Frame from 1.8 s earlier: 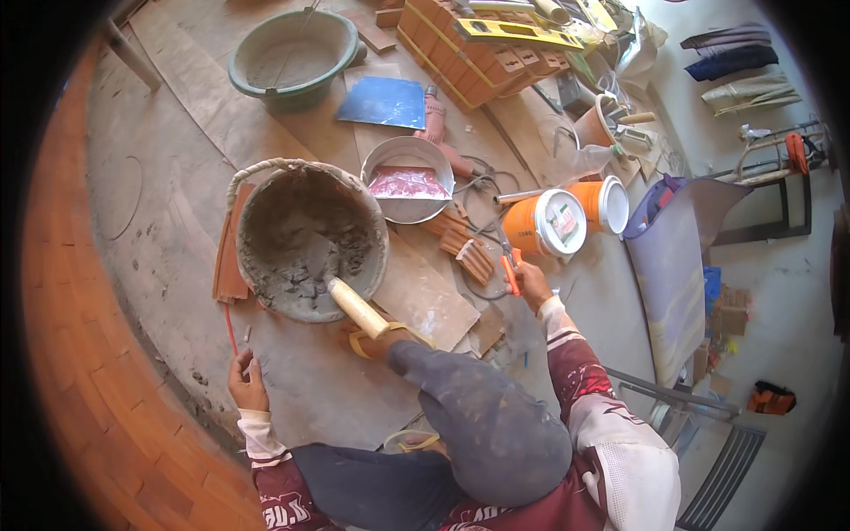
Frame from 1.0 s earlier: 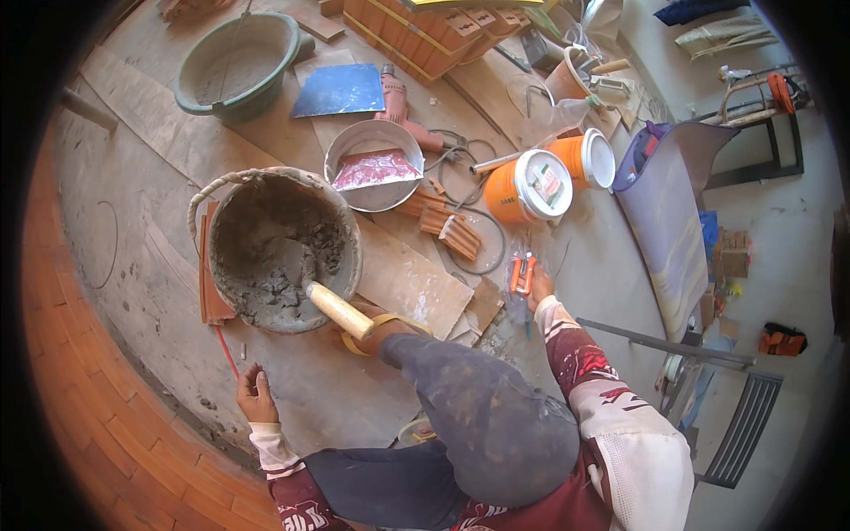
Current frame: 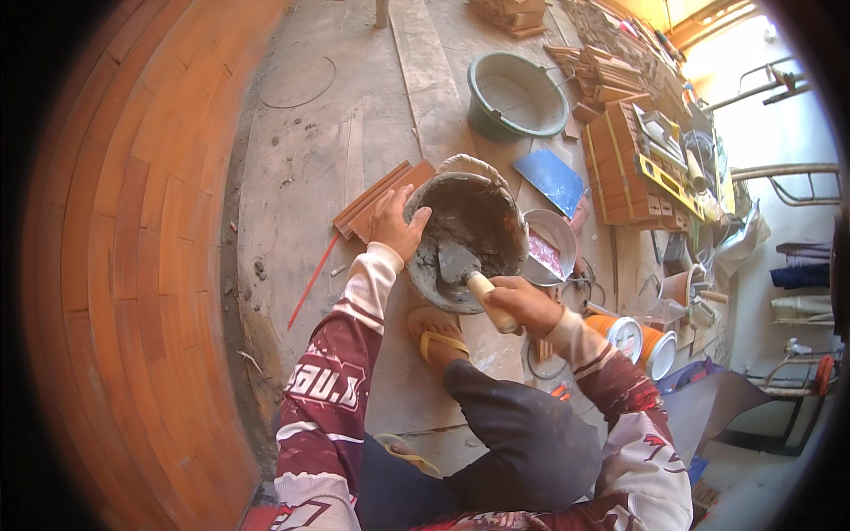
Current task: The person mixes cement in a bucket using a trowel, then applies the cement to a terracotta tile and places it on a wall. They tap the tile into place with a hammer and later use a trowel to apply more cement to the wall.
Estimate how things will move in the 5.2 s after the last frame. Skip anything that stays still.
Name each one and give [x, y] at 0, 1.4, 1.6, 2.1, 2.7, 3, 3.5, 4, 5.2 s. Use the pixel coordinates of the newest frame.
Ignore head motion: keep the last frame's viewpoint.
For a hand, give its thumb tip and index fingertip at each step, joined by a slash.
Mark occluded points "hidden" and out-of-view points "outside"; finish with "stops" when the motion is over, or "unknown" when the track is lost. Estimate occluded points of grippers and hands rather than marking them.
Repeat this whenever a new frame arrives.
cement bucket with rope handle: [466, 242] [454, 245] [453, 258] [456, 256] [453, 271] [446, 265] [455, 287] [428, 270] [438, 265]
wooden-handled trowel: [477, 281] [535, 244] [509, 235] [500, 225] [501, 263] [497, 259] [473, 324] [422, 310] [438, 257]
left hand: [425, 211]/[409, 188] [447, 299]/[427, 297] [415, 289]/[403, 273] [417, 248]/[410, 229] [413, 260]/[413, 238] [403, 265]/[400, 245] [408, 282]/[406, 266] [366, 287]/[372, 294] [387, 251]/[389, 266]
right hand: [488, 298]/[479, 302] [556, 286]/[561, 255] [561, 278]/[549, 251] [536, 228]/[525, 214] [535, 295]/[531, 281] [528, 287]/[521, 271] [481, 330]/[486, 342] [431, 305]/[424, 317] [462, 276]/[469, 269]

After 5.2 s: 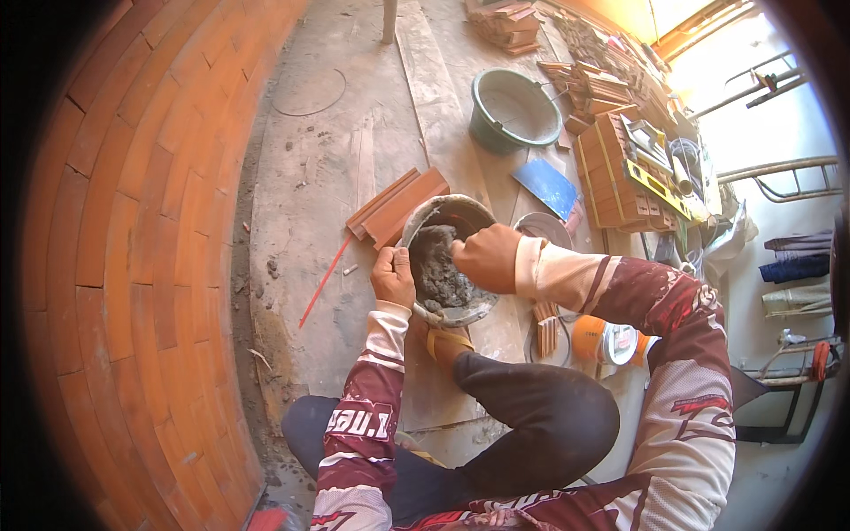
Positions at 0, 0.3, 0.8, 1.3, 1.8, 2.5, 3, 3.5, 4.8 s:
wooden-handled trowel: [452, 248] [455, 280] [499, 242] [479, 307] [468, 313] [521, 259] [471, 313] [472, 283] [501, 261]
left hand: [401, 247]/[402, 261] [405, 244]/[406, 254] [418, 255]/[415, 258] [412, 259]/[409, 260] [423, 260]/[420, 268] [423, 264]/[422, 271] [415, 267]/[414, 272] [402, 267]/[405, 273] [408, 261]/[409, 269]
right hand: [473, 266]/[479, 259] [482, 296]/[484, 287] [520, 268]/[521, 260] [489, 316]/[496, 324] [484, 318]/[478, 324] [549, 290]/[545, 268] [484, 322]/[475, 324] [498, 284]/[480, 293] [533, 290]/[513, 263]

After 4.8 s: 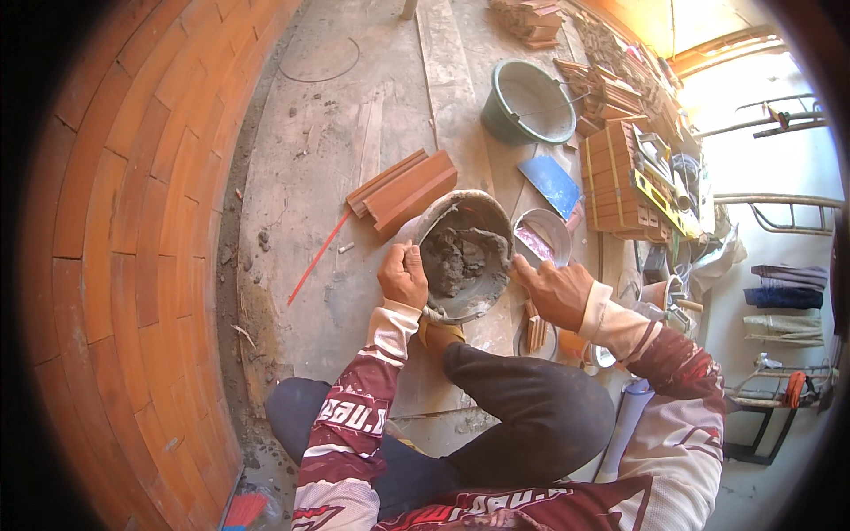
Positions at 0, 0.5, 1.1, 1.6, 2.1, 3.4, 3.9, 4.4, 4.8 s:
wooden-handled trowel: [509, 255] [493, 274] [473, 276] [502, 235] [479, 294] [503, 282] [485, 272] [493, 279] [493, 272]
left hand: [413, 245]/[413, 254] [408, 246]/[408, 254] [424, 248]/[421, 255] [433, 254]/[431, 258] [418, 254]/[416, 261] [415, 253]/[414, 262] [439, 256]/[436, 260] [431, 257]/[427, 262] [428, 255]/[425, 259]
right hand: [538, 288]/[521, 258] [524, 299]/[515, 284] [502, 300]/[485, 277] [526, 258]/[518, 241] [498, 310]/[486, 303] [532, 292]/[501, 298] [504, 304]/[490, 283] [516, 308]/[500, 283] [521, 301]/[506, 277]

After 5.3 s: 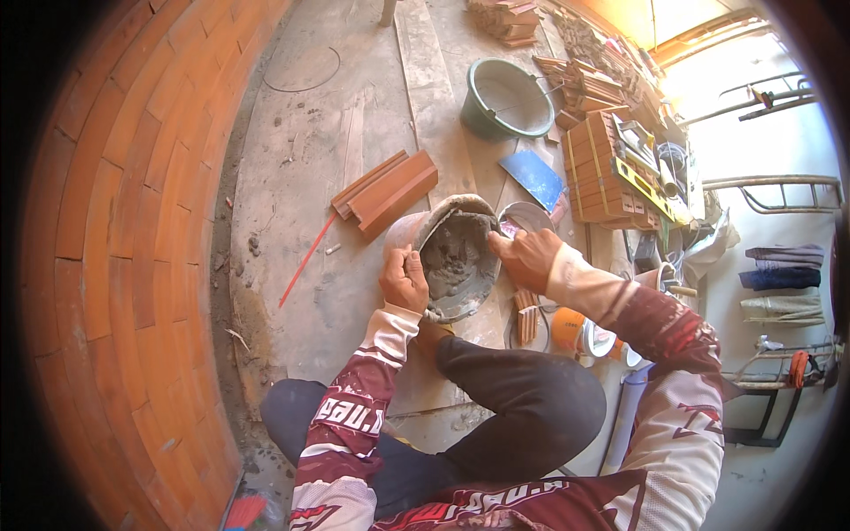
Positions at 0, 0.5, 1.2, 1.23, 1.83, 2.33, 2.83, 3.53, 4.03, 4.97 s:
wooden-handled trowel: [490, 234] [483, 280] [452, 301] [453, 301] [446, 299] [461, 260] [502, 255] [460, 290] [446, 297] [460, 267]
left hand: [412, 252]/[410, 257] [407, 251]/[405, 255] [408, 261]/[406, 264] [409, 262]/[407, 265] [401, 262]/[398, 262] [377, 258]/[378, 264] [399, 251]/[398, 256] [400, 258]/[399, 265] [401, 261]/[401, 269] [388, 255]/[388, 264]
right hand: [515, 258]/[505, 242] [499, 298]/[491, 289] [475, 317]/[453, 306] [475, 317]/[453, 306] [468, 315]/[446, 303] [491, 274]/[464, 268] [520, 286]/[516, 259] [477, 315]/[469, 307] [459, 324]/[447, 315] [490, 282]/[458, 279]

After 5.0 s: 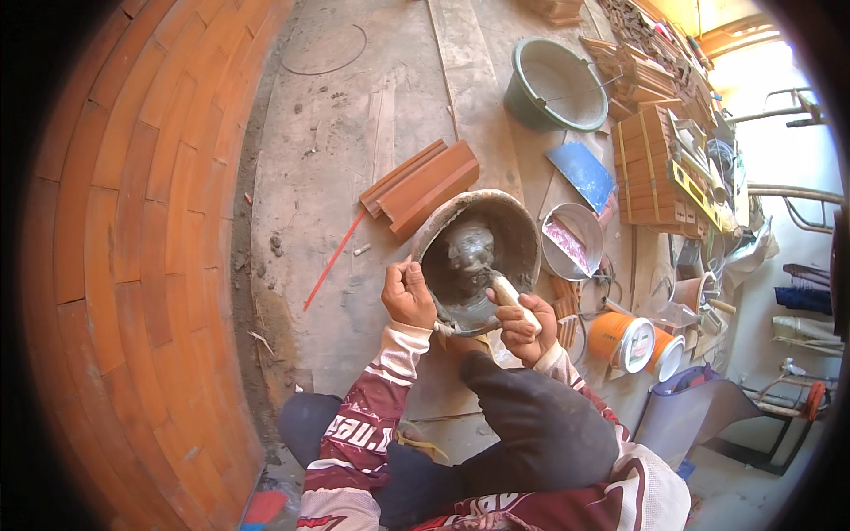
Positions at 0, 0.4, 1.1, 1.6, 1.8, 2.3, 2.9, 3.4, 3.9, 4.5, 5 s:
wooden-handled trowel: [494, 277] [530, 288] [513, 270] [507, 276] [522, 265] [524, 277] [480, 302] [480, 289] [520, 278] [510, 279] [504, 281]
left hand: [414, 263]/[415, 271] [423, 262]/[423, 268] [450, 261]/[446, 264] [446, 264]/[444, 268] [441, 265]/[437, 270] [436, 269]/[434, 271] [431, 272]/[429, 276] [426, 272]/[423, 276] [427, 266]/[427, 274] [454, 265]/[451, 266] [434, 262]/[432, 268]
right hand: [526, 296]/[491, 292] [565, 300]/[527, 305] [533, 301]/[522, 272] [536, 304]/[519, 283] [555, 290]/[544, 271] [541, 299]/[526, 289] [502, 325]/[481, 305] [508, 309]/[486, 297] [558, 296]/[525, 295] [533, 315]/[519, 280] [534, 305]/[516, 281]

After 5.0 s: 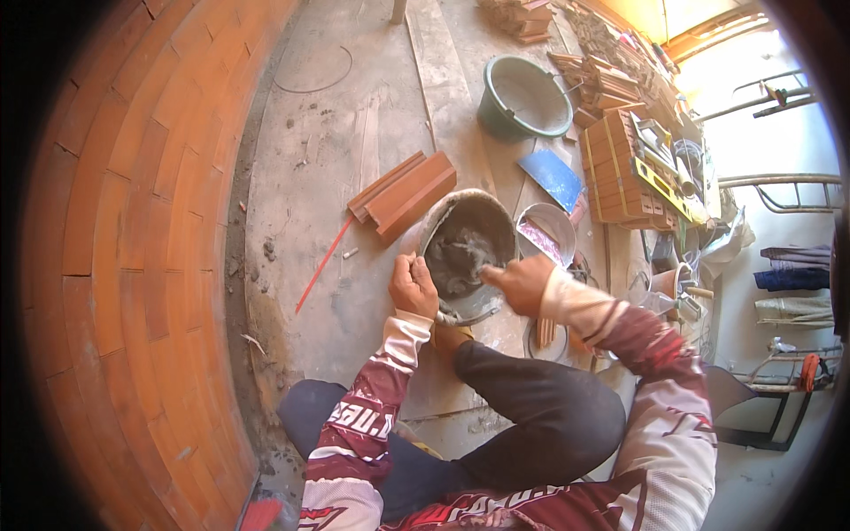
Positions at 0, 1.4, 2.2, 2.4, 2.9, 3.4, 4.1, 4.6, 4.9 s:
wooden-handled trowel: [483, 271] [467, 296] [475, 273] [488, 266] [521, 257] [508, 268] [494, 267] [511, 248] [493, 288]
left hand: [418, 258]/[417, 265] [414, 271]/[413, 275] [403, 264]/[404, 272] [406, 260]/[407, 266] [424, 255]/[423, 263] [417, 256]/[415, 262] [435, 261]/[432, 264] [430, 264]/[428, 265] [421, 268]/[420, 269]
right hand: [513, 290]/[494, 270] [494, 313]/[476, 305] [511, 291]/[479, 284] [531, 284]/[495, 279] [556, 296]/[538, 261] [537, 296]/[516, 273] [506, 283]/[503, 275] [531, 264]/[531, 260] [508, 308]/[511, 295]

